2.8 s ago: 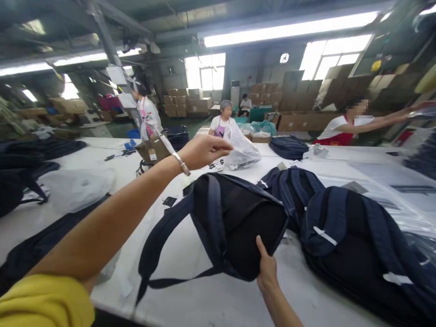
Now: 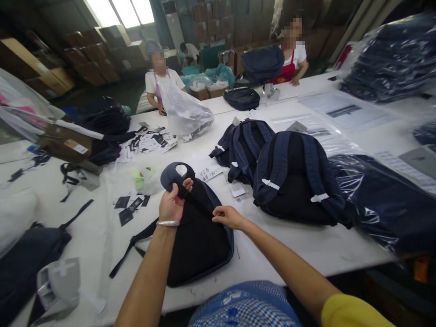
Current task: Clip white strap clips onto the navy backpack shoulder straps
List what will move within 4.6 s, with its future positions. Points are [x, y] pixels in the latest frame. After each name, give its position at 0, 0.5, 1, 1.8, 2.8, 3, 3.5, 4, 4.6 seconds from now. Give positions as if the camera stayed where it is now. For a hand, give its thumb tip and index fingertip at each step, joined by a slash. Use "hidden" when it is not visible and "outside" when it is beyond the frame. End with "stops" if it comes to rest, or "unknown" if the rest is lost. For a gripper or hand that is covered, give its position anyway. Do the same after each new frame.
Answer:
navy backpack: [198, 232] [194, 234] [190, 235] [190, 230] [188, 231] [188, 231] [190, 230] [196, 235] [195, 236]
left hand: [177, 181]/[182, 177] [183, 183]/[188, 177] [178, 183]/[183, 175] [199, 235]/[203, 232] [222, 236]/[221, 236] [217, 231]/[221, 231] [214, 227]/[212, 225] [220, 240]/[218, 238] [220, 242]/[219, 239]
right hand: [212, 220]/[214, 219] [211, 221]/[207, 211] [208, 223]/[210, 220] [218, 217]/[214, 215] [221, 236]/[222, 231] [224, 241]/[224, 239] [229, 246]/[229, 249] [239, 263]/[245, 272] [255, 238]/[255, 237]

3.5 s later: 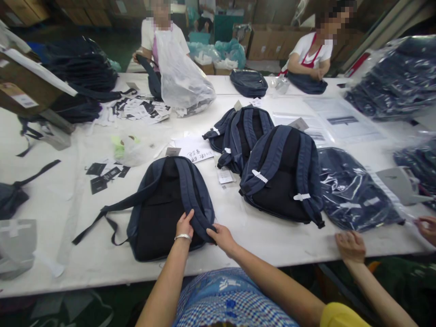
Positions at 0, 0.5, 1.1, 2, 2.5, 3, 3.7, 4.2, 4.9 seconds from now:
navy backpack: [169, 208] [174, 214] [173, 214] [172, 218] [172, 219] [172, 221] stops
white strap clip: hidden hidden hidden hidden [213, 229] [205, 230] [184, 230] [186, 230] [191, 229]
left hand: [195, 209]/[192, 207] [199, 222]/[196, 219] [198, 223]/[197, 221] [195, 226]/[195, 223] [195, 224]/[194, 221] [195, 224]/[194, 220] [179, 235]/[179, 234] [190, 228]/[189, 226] [192, 230]/[189, 227]
right hand: [206, 228]/[206, 231] [213, 245]/[217, 254] [233, 224]/[233, 224] [223, 240]/[223, 236] [221, 230]/[222, 234] [197, 228]/[202, 231] [197, 229]/[198, 227] [200, 227]/[204, 221] [195, 227]/[196, 227]

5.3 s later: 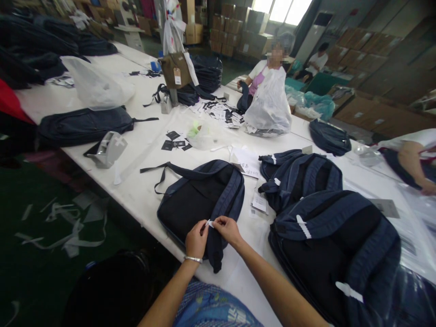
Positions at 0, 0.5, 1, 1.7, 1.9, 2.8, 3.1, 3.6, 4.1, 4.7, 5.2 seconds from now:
left hand: [208, 226]/[209, 221] [206, 227]/[211, 223] [206, 227]/[209, 225] [208, 226]/[205, 222] [210, 228]/[208, 225] [210, 228]/[208, 225] [209, 228]/[206, 224] [205, 229]/[202, 225] [204, 228]/[202, 229] stops
right hand: [213, 223]/[214, 225] [213, 223]/[212, 226] [210, 223]/[209, 226] [209, 224]/[207, 227] [211, 227]/[210, 229] [212, 230]/[213, 228] [212, 229]/[212, 230] [210, 227]/[210, 230] [207, 228]/[206, 231] stops

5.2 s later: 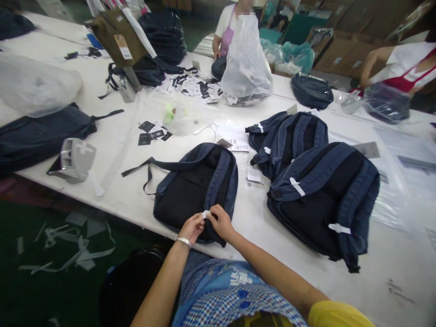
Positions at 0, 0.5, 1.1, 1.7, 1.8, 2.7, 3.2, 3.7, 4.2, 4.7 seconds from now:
navy backpack: [196, 192] [197, 192] [200, 195] [193, 194] [179, 189] [140, 183] [165, 181] [172, 182] [189, 187] [195, 187]
white strap clip: [206, 214] [210, 213] [229, 219] [225, 218] stops
left hand: [205, 214]/[204, 216] [214, 213]/[211, 213] [210, 212]/[210, 210] [152, 155]/[154, 155] [150, 152]/[151, 148] [123, 153]/[141, 152] [139, 173]/[146, 176] [160, 175]/[171, 170] [172, 174]/[176, 176] [177, 184]/[183, 182]
right hand: [208, 214]/[208, 217] [217, 218]/[219, 215] [234, 220]/[235, 213] [164, 185]/[165, 184] [156, 161]/[151, 165] [131, 110]/[137, 121] [157, 112]/[154, 116] [157, 119]/[155, 123] [153, 178]/[162, 176] [154, 197]/[158, 198]

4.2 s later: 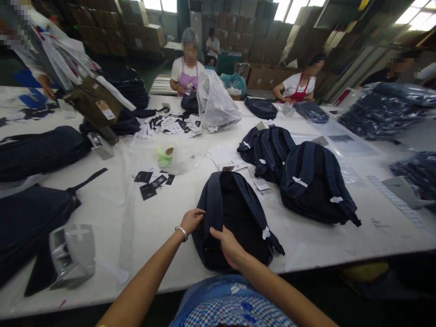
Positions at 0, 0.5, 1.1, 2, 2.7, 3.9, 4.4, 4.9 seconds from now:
white strap clip: hidden hidden hidden hidden hidden [291, 264] [286, 259] [263, 234]
left hand: [205, 216]/[207, 215] [217, 222]/[217, 218] [219, 228]/[219, 225] [219, 227]/[216, 231] [217, 236]/[212, 239] [214, 235]/[204, 229] [214, 235]/[205, 229] [213, 234]/[210, 229]
right hand: [210, 227]/[208, 222] [207, 247]/[205, 246] [224, 232]/[215, 235] [212, 240]/[208, 242] [203, 253]/[202, 252] [302, 257]/[301, 257] [290, 257]/[289, 257] [270, 245]/[264, 247]

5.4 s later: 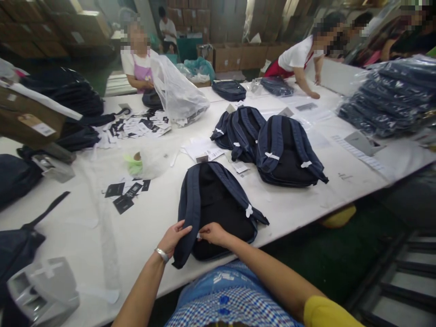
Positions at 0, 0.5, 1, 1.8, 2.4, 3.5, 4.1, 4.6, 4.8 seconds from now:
white strap clip: [200, 235] [191, 230] [183, 226] [187, 225] [189, 225] [188, 224] [187, 225] [187, 225] [191, 224]
left hand: [194, 227]/[194, 221] [194, 228]/[188, 217] [193, 229]/[191, 228] [193, 229]/[190, 226] [187, 228]/[187, 226] [186, 223]/[188, 224] [182, 225]/[184, 226] [189, 223]/[191, 222] [192, 224]/[193, 222]
right hand: [199, 236]/[197, 237] [195, 235]/[195, 236] [196, 233]/[197, 232] [194, 226]/[193, 227] [193, 223]/[195, 227] [190, 225]/[193, 228] [191, 224]/[193, 227] [193, 222]/[194, 225] [198, 225]/[203, 223]

